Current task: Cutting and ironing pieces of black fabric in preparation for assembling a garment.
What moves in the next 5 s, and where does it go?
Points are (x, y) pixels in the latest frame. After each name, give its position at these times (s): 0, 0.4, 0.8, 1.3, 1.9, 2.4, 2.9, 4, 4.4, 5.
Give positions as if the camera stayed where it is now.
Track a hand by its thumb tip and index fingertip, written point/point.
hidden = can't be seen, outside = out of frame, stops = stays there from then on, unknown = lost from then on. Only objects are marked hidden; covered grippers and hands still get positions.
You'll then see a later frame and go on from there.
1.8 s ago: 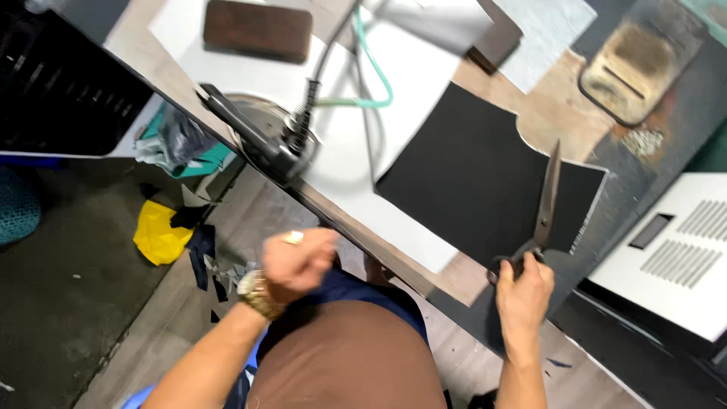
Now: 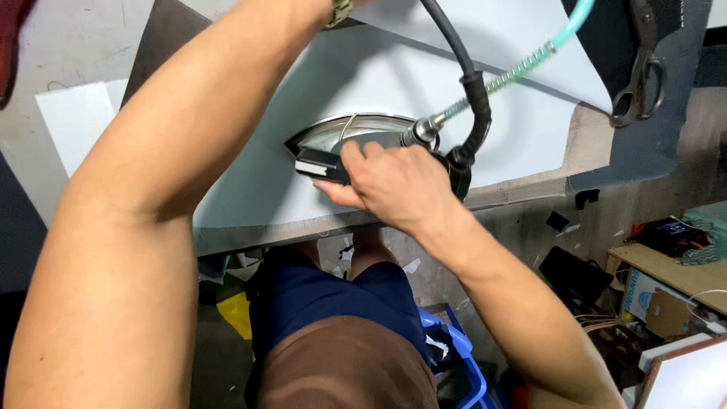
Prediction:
large tailor's scissors: (643, 51) (643, 51) (643, 51) (643, 51) (643, 51) (659, 20) outside (701, 105) (689, 108) (690, 86)
black fabric piece with white backing: hidden (528, 56) (528, 56) (528, 56) (528, 56) (528, 56) (528, 56) (557, 41) stops
steam iron with teal hose: (375, 153) (395, 114) (384, 147) (402, 176) (403, 186) (406, 195) stops
dark brown wooden pressing block: (165, 45) (168, 71) (171, 91) (169, 104) (173, 85) (675, 26) stops
right hand: (318, 195)/(362, 168) (344, 139)/(398, 117) (344, 202)/(383, 161) (360, 237)/(400, 201) (368, 244)/(387, 204) (643, 100)/(650, 83) outside/(697, 198) (721, 146)/(656, 156) (697, 152)/(648, 156) (693, 132)/(647, 137)

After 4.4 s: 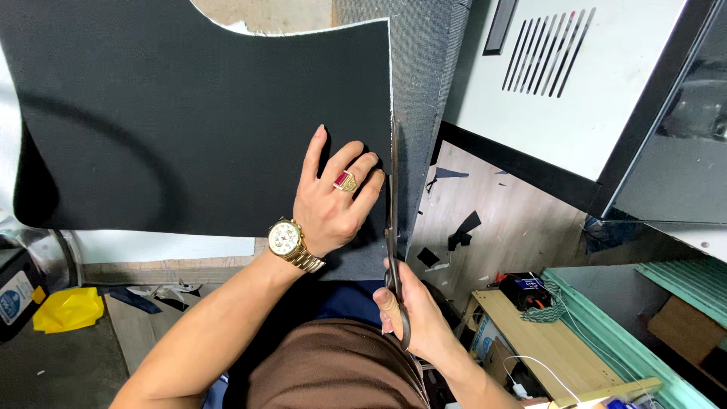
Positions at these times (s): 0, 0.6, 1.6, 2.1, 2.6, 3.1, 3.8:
large tailor's scissors: (393, 236) (395, 213) (397, 171) (400, 160) (452, 226) (480, 254) (473, 239)
black fabric piece with white backing: (199, 127) (199, 128) (202, 123) (198, 123) (189, 118) (184, 140) (258, 190)
left hand: (371, 174)/(376, 175) (373, 176)/(379, 172) (381, 180)/(382, 172) (382, 174)/(384, 170) (392, 142)/(401, 104) (379, 195)/(379, 163) (213, 300)/(245, 280)
right hand: (377, 293)/(377, 268) (376, 270)/(378, 247) (374, 226)/(377, 216) (380, 219)/(384, 206) (424, 288)/(428, 258) (437, 298)/(443, 305) (389, 277)/(437, 205)

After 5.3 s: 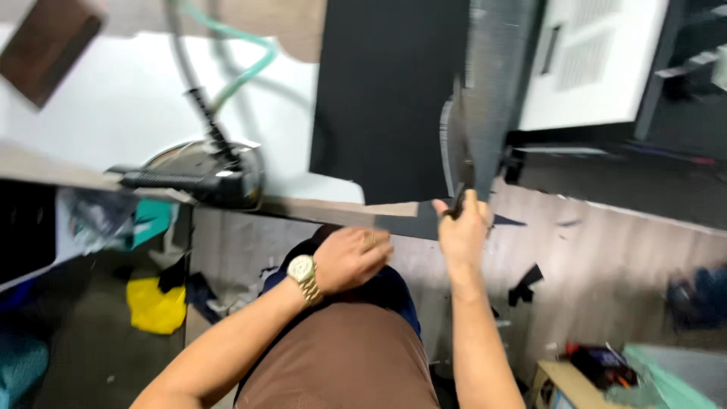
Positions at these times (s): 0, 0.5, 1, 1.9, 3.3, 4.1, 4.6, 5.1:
steam iron with teal hose: (202, 176) (202, 176) (223, 178) (262, 206) (234, 142) stops
dark brown wooden pressing block: (48, 48) (48, 48) (65, 46) (123, 151) (45, 100) (46, 99) (42, 96) hidden
left hand: (386, 258)/(392, 247) (21, 148)/(29, 148) (77, 82)/(42, 39) (117, 178)/(110, 151) (56, 127)/(29, 104) (60, 128)/(30, 105) (60, 134)/(40, 114) (361, 215)/(368, 205)
right hand: (438, 204)/(464, 194) (343, 204)/(347, 199) (141, 200)/(167, 172) (180, 220)/(221, 205) (133, 152)/(173, 130) (131, 139)/(170, 119) (182, 115)/(194, 106) (458, 218)/(470, 209)

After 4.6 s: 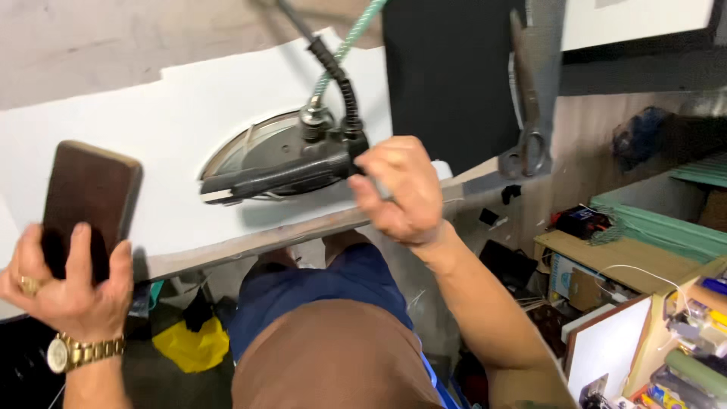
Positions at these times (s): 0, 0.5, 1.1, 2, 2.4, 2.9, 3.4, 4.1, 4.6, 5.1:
large tailor's scissors: (528, 108) (528, 109) (565, 198) (544, 185) (539, 186) (538, 180) (531, 172) (529, 158) (526, 157) (518, 151)
black fabric piece with white backing: (449, 74) (449, 74) (449, 74) (445, 116) (447, 116) (447, 113) (446, 110) (445, 90) (440, 79) (441, 67)
left hand: (135, 243)/(95, 229) (479, 197)/(488, 186) (517, 154)/(517, 138) (525, 145)/(527, 140) (527, 145)/(528, 140) (526, 141)/(530, 135) (522, 140)/(529, 135) (517, 136)/(521, 131) (508, 134)/(514, 131) (511, 129)/(513, 127)
right hand: (364, 178)/(370, 163) (537, 163)/(545, 151) (598, 232)/(565, 223) (564, 215)/(539, 213) (557, 217)/(537, 218) (555, 214)/(537, 210) (543, 205)/(526, 205) (542, 191)/(523, 194) (539, 191)/(517, 195) (521, 181)/(504, 189)

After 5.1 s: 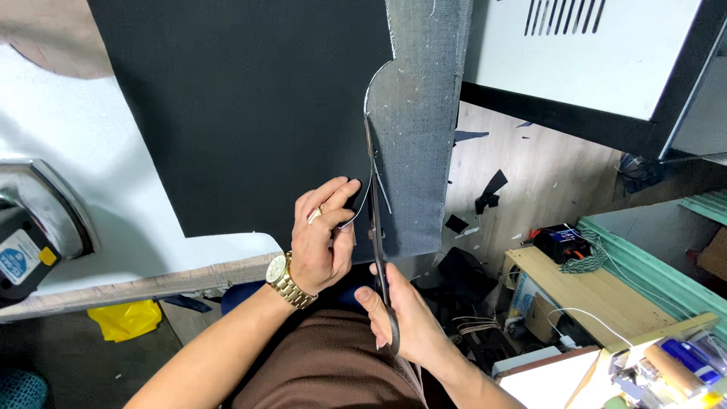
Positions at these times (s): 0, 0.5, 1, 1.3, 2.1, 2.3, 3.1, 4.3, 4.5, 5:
large tailor's scissors: (378, 236) (384, 235) (370, 226) (360, 227) (366, 230) (360, 230) (342, 215) (316, 197) (319, 191) (302, 182)
black fabric piece with white backing: (244, 114) (251, 44) outside outside (227, 1) outside outside outside outside outside
left hand: (345, 221)/(348, 219) (300, 176)/(325, 163) (265, 165)/(269, 162) (281, 172)/(287, 162) (277, 167)/(281, 160) (272, 165)/(278, 160) (258, 157)/(271, 151) (235, 96)/(275, 98) (238, 86)/(275, 88) (242, 68)/(280, 72)
right hand: (359, 288)/(364, 275) (385, 298)/(368, 276) (363, 290)/(350, 263) (349, 292)/(344, 264) (349, 287)/(350, 282) (338, 284)/(339, 275) (300, 273)/(311, 269) (254, 244)/(265, 241) (252, 232)/(266, 232) (225, 212)/(239, 220)

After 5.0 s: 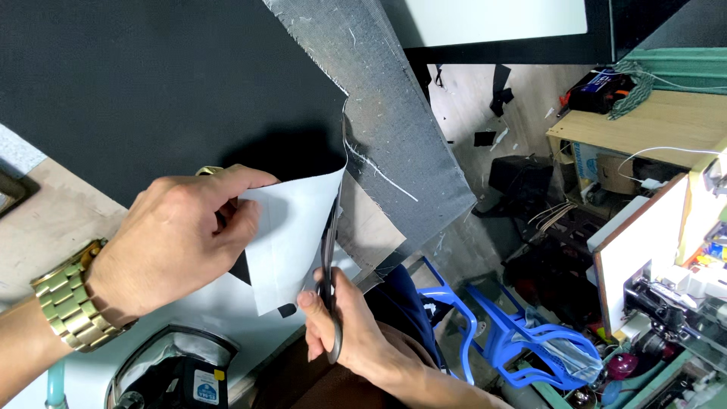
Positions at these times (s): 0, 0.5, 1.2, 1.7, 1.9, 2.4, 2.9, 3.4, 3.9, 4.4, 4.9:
large tailor's scissors: (332, 233) (322, 228) (318, 219) (315, 221) (365, 238) (462, 271) (529, 219) (497, 259) (609, 252) (662, 236) (625, 233)
black fabric piece with white backing: (182, 108) (184, 105) (182, 102) (184, 101) (171, 127) (136, 149) stops
red hand brush: hidden hidden hidden hidden hidden outside outside outside (541, 288) (423, 223) outside
left hand: (246, 206)/(269, 185) (235, 190)/(260, 174) (227, 182)/(254, 164) (192, 162)/(214, 140) (47, 110)/(46, 56) outside outside outside (480, 293)/(467, 281) (383, 262)/(378, 262) outside
right hand: (295, 293)/(306, 286) (282, 281)/(296, 280) (273, 268)/(290, 276) (287, 267)/(285, 267) (365, 286)/(329, 314) (457, 299)/(432, 284) (538, 237)/(498, 234) (524, 251)/(486, 261) (600, 261)/(576, 255) (616, 253)/(610, 258) (568, 259)/(565, 262)

